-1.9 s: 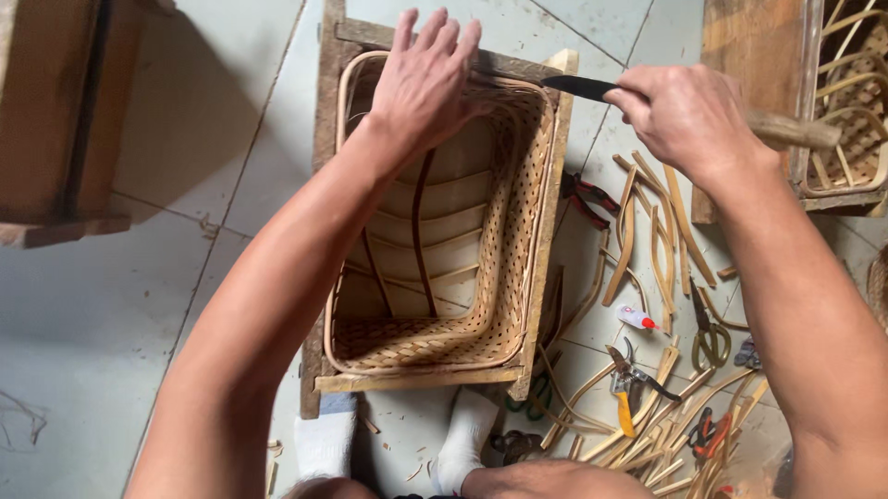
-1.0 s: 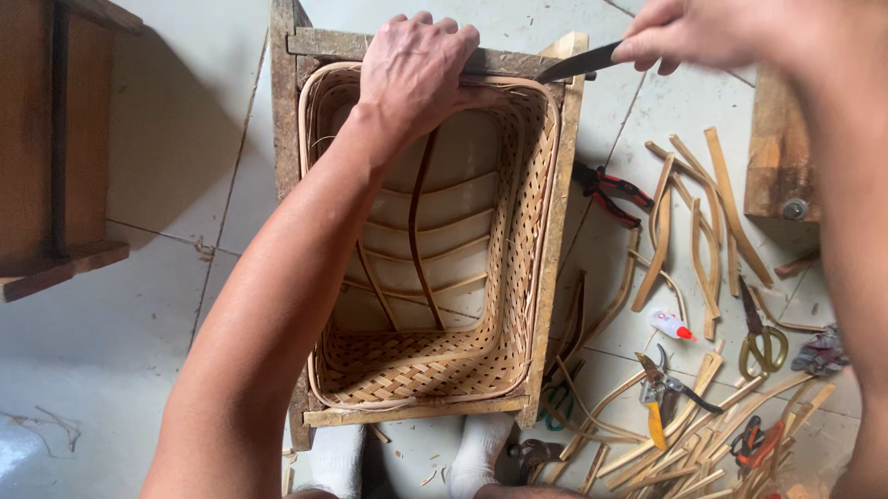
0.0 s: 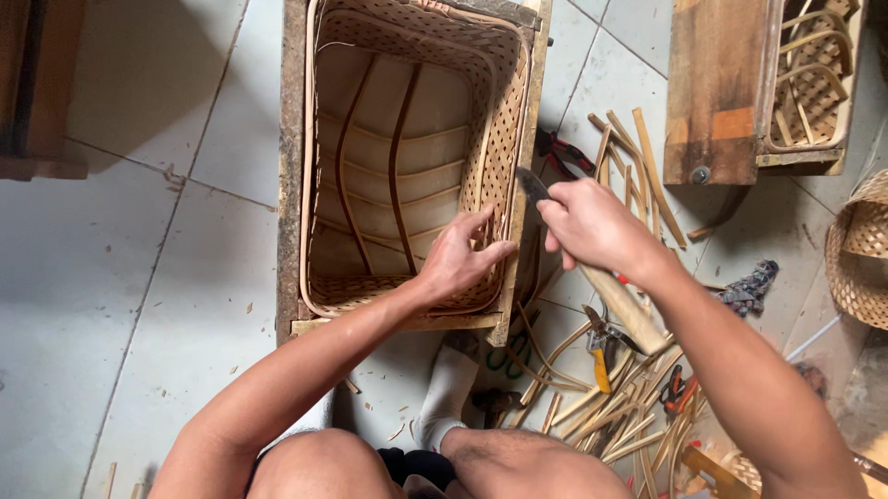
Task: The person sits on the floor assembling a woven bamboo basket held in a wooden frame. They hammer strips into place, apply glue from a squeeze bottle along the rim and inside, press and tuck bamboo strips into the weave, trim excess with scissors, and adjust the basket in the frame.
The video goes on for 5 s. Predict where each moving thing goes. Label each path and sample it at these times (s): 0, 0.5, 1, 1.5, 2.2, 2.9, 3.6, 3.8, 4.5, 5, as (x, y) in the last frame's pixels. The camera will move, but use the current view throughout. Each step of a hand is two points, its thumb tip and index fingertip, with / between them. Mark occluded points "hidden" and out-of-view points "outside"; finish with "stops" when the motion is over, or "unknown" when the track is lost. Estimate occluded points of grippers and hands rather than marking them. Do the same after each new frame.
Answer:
wooden-handled knife: (588, 263) (559, 276) (543, 371) (517, 346) (517, 354) (492, 289) (551, 368) (557, 374) (571, 308) (571, 308)
left hand: (511, 247)/(489, 205) (513, 243)/(494, 201) (408, 327)/(428, 290) (393, 340)/(396, 288) (378, 328)/(387, 287) (328, 272)/(245, 218) (365, 339)/(374, 296) (357, 344)/(368, 309) (348, 343)/(364, 312) (359, 338)/(370, 304)
right hand: (541, 203)/(554, 231) (534, 226)/(524, 230) (539, 368)/(528, 326) (528, 357)/(512, 318) (515, 356)/(510, 313) (514, 299)/(486, 255) (540, 362)/(560, 338) (546, 360)/(568, 341) (519, 360)/(521, 350) (507, 352)/(520, 348)

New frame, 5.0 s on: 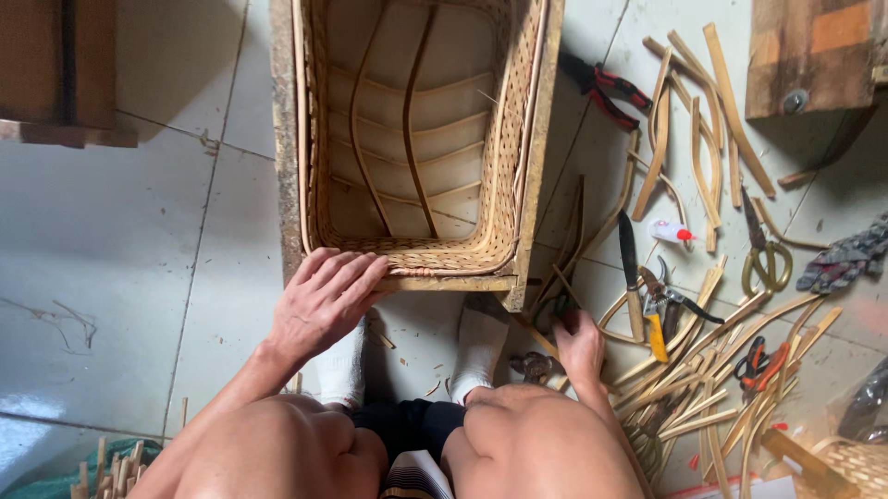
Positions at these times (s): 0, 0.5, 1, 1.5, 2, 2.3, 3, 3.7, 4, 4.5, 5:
teal-handled scissors: (558, 308) (593, 319) (438, 271) (434, 280) (454, 279) (452, 282) (402, 279) (401, 271) (471, 253) (580, 315) (586, 313)
left hand: (377, 292)/(383, 256) (366, 289)/(358, 252) (364, 282)/(313, 236) (367, 281)/(312, 234) (367, 280)/(314, 234) (370, 284)/(318, 235) (370, 280)/(275, 225) (371, 280)/(280, 224) (366, 281)/(312, 235) (358, 128)/(251, 66) (333, 82)/(303, 64)
right hand: (551, 315)/(567, 311) (586, 315)/(598, 305) (438, 297)/(474, 272) (435, 296)/(473, 279) (460, 303)/(499, 280) (452, 304)/(497, 287) (407, 305)/(441, 269) (398, 293)/(438, 263) (458, 270)/(495, 258) (571, 305)/(592, 328) (577, 302)/(584, 320)

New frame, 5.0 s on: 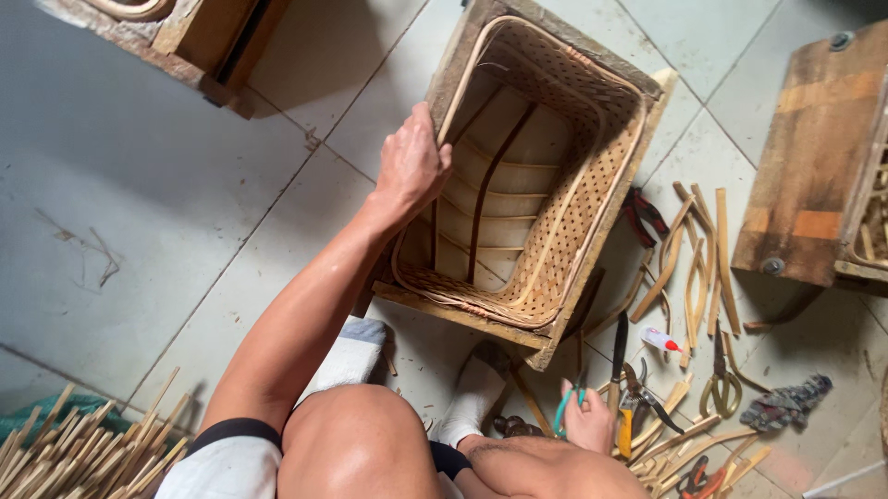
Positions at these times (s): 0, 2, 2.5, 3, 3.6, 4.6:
teal-handled scissors: (572, 398) (561, 393) (561, 393) (650, 370) (663, 114) (635, 98)
left hand: (440, 144)/(423, 123) (539, 94)/(543, 49) (527, 93)/(532, 48) (526, 134)/(567, 82) (536, 136)/(576, 105) (555, 139)/(578, 100)
right hand: (565, 386)/(567, 404) (631, 355)/(627, 355) (546, 399)/(555, 397) (623, 361)/(637, 359) (639, 140)/(694, 131) (619, 119)/(676, 101)

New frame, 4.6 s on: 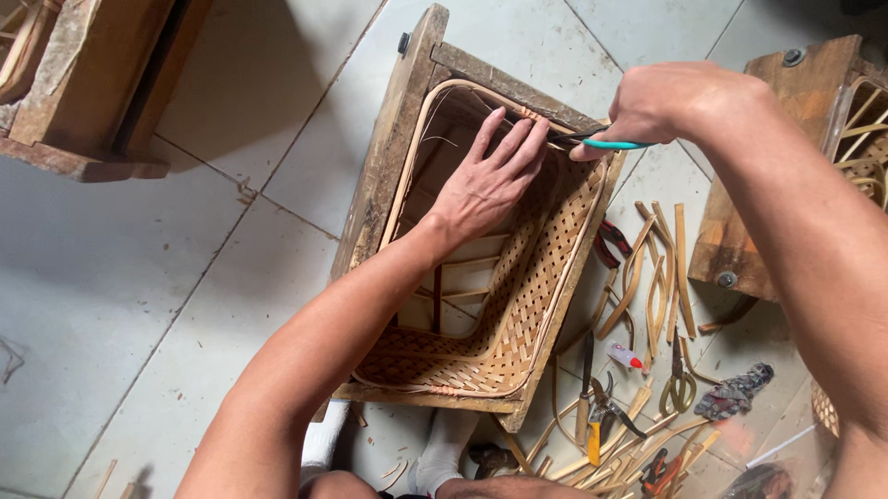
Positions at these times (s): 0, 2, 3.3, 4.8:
wooden-handled knife: (584, 388) (585, 393) (660, 136) (627, 80)
teal-handled scissors: (597, 141) (566, 318) stops
left hand: (516, 181)/(538, 140) (499, 143)/(496, 68) (488, 134)/(456, 60) (500, 137)/(496, 78)
right hand: (581, 165)/(636, 142) (577, 374)/(589, 366) (578, 118)/(584, 131) (585, 100)/(578, 93)

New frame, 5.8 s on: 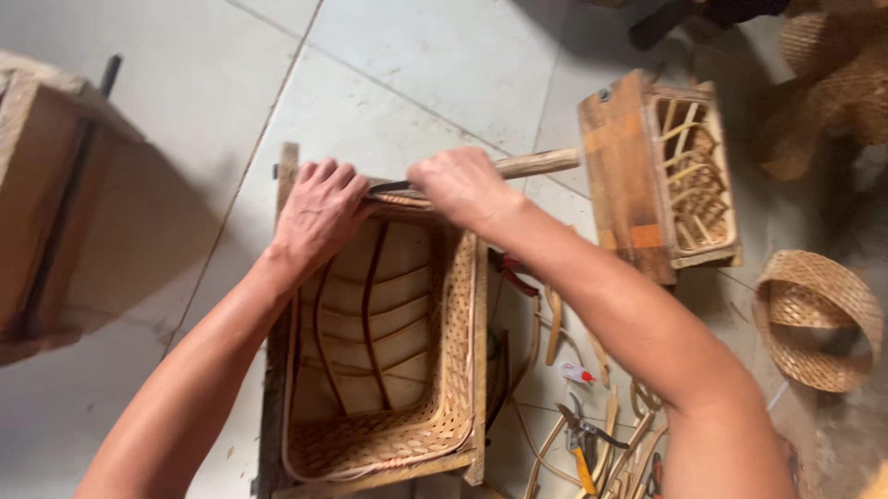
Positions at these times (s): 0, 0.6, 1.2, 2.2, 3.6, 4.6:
wooden-handled knife: (475, 173) (487, 152) (484, 144) (527, 139) (533, 398) hidden
left hand: (372, 208)/(360, 186) (380, 207)/(364, 184) (382, 204)/(365, 183) (374, 206)/(353, 180) (330, 295)/(256, 246) (335, 480)/(334, 444)
right hand: (430, 176)/(427, 184) (427, 176)/(428, 182) (424, 168)/(426, 178) (462, 161)/(464, 163) (530, 370)/(534, 371) (454, 315)/(462, 304)

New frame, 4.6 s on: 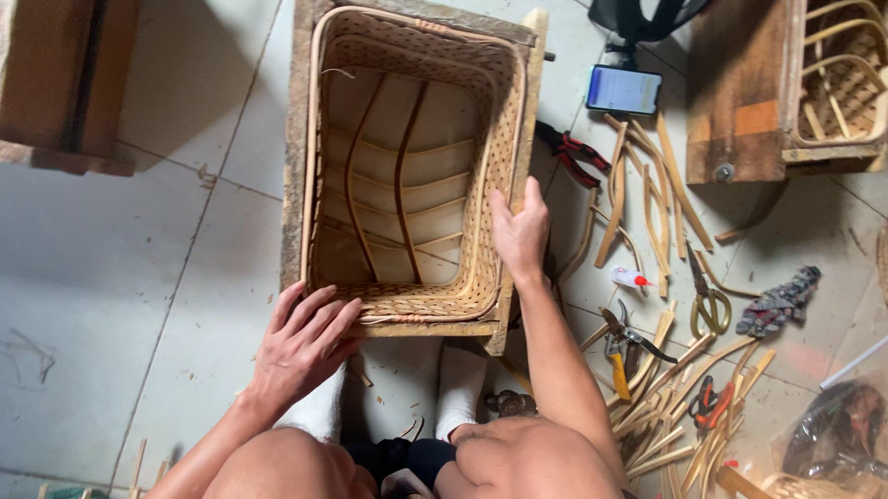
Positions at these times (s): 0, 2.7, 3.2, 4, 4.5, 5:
right hand: (494, 189)/(505, 179) (493, 196)/(533, 186) (488, 186)/(528, 174) (475, 286)/(481, 275) (505, 278)/(504, 283) (564, 241)/(561, 227)

